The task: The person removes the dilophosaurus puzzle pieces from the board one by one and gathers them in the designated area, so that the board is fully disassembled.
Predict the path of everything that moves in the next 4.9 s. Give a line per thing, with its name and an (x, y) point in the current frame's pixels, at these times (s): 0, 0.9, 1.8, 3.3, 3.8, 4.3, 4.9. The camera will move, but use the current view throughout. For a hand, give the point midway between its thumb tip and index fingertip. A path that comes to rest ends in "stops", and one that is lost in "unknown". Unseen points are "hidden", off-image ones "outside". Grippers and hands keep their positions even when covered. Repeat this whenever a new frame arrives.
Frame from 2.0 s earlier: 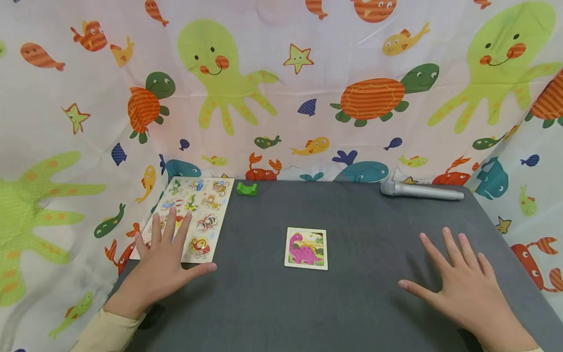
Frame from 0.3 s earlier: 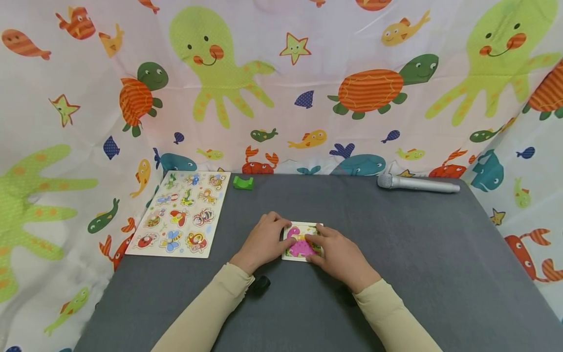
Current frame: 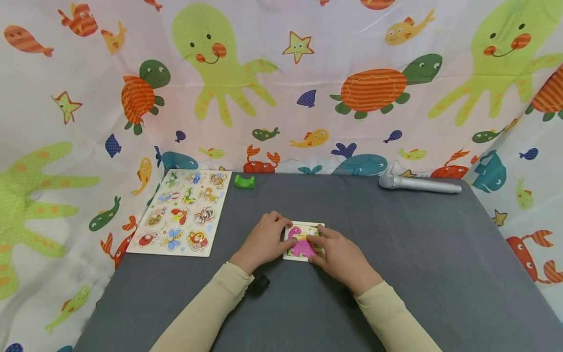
puzzle corner piece with pink dinosaur head: (295, 230) (295, 230) (296, 229) (284, 219) (294, 226) stops
pink and green puzzle edge piece: (296, 242) (296, 242) (296, 242) (282, 229) (293, 236) stops
left hand: (296, 233) (296, 231) (296, 229) (286, 215) (295, 221) stops

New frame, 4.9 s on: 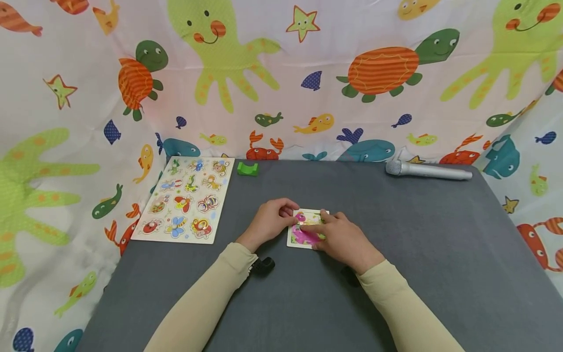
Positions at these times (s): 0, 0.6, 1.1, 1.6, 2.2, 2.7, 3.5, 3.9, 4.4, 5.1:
puzzle corner piece with pink dinosaur head: (299, 216) (299, 216) (299, 216) (297, 211) (246, 212) (238, 211) stops
left hand: (300, 214) (299, 210) (300, 210) (297, 206) (249, 206) (240, 207) (251, 204) (297, 213) (306, 216) (307, 218)

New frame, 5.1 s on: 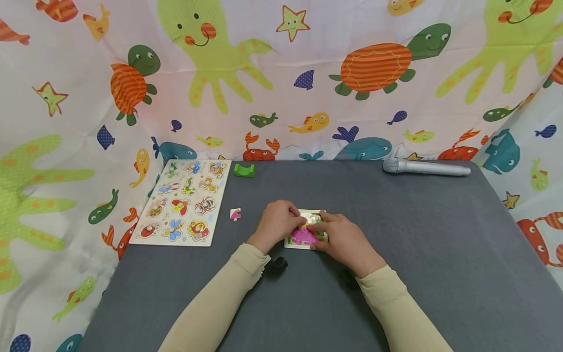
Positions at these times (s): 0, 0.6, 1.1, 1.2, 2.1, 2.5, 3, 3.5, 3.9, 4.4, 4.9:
cream puzzle edge piece with pink tab: (306, 217) (306, 216) (305, 217) (303, 216) (253, 210) stops
puzzle corner piece with green leaves: (316, 218) (316, 218) (316, 218) (316, 218) (316, 218) (316, 218) (316, 218) (316, 218) (319, 218) (318, 217) (286, 210)
left hand: (304, 218) (302, 216) (305, 212) (303, 211) (251, 206) (252, 204) (289, 210) (315, 219) (316, 221) (315, 219) (285, 211)

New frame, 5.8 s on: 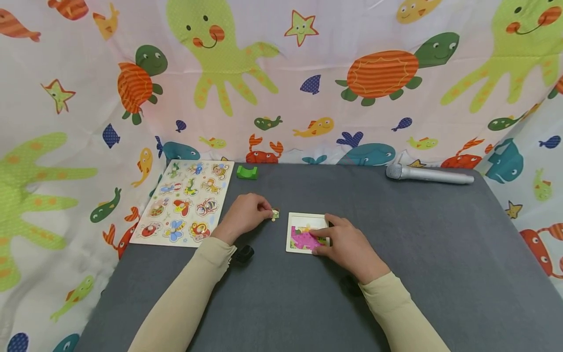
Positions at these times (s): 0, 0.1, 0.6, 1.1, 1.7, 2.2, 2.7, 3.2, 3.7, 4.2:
pink and green puzzle edge piece: (296, 232) (296, 232) (296, 232) (296, 232) (297, 232) (298, 231) (298, 231) (297, 231) (291, 229) (248, 229)
left hand: (275, 213) (278, 214) (296, 228) (298, 230) (298, 230) (298, 227) (299, 226) (297, 227) (293, 223) (251, 224)

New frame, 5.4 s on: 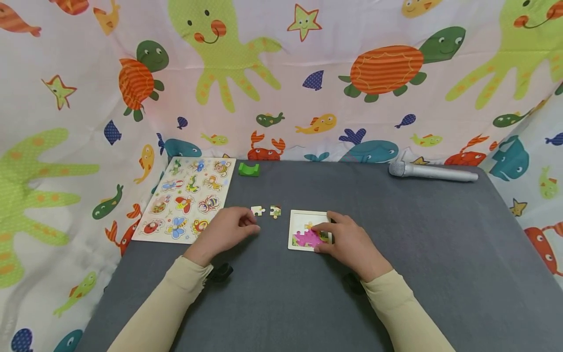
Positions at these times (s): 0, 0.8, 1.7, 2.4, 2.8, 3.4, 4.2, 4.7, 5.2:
pink and yellow cross-shaped puzzle piece: (309, 231) (309, 231) (309, 231) (312, 231) (311, 231) (307, 232) (254, 231) stops
left hand: (261, 227) (313, 228) (314, 229) (313, 223) (313, 221) (307, 221) (255, 222) stops

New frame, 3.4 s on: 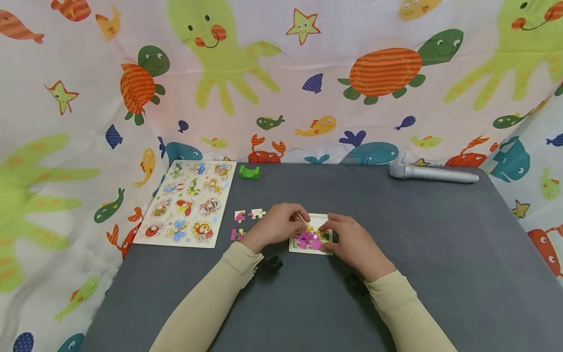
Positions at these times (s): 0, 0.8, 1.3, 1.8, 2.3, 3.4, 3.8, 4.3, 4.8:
pink and yellow cross-shaped puzzle piece: (308, 234) (254, 234) stops
left hand: (308, 223) (256, 224) (257, 225) (258, 224) (261, 224) (324, 231) (324, 231) (325, 227) (325, 225)

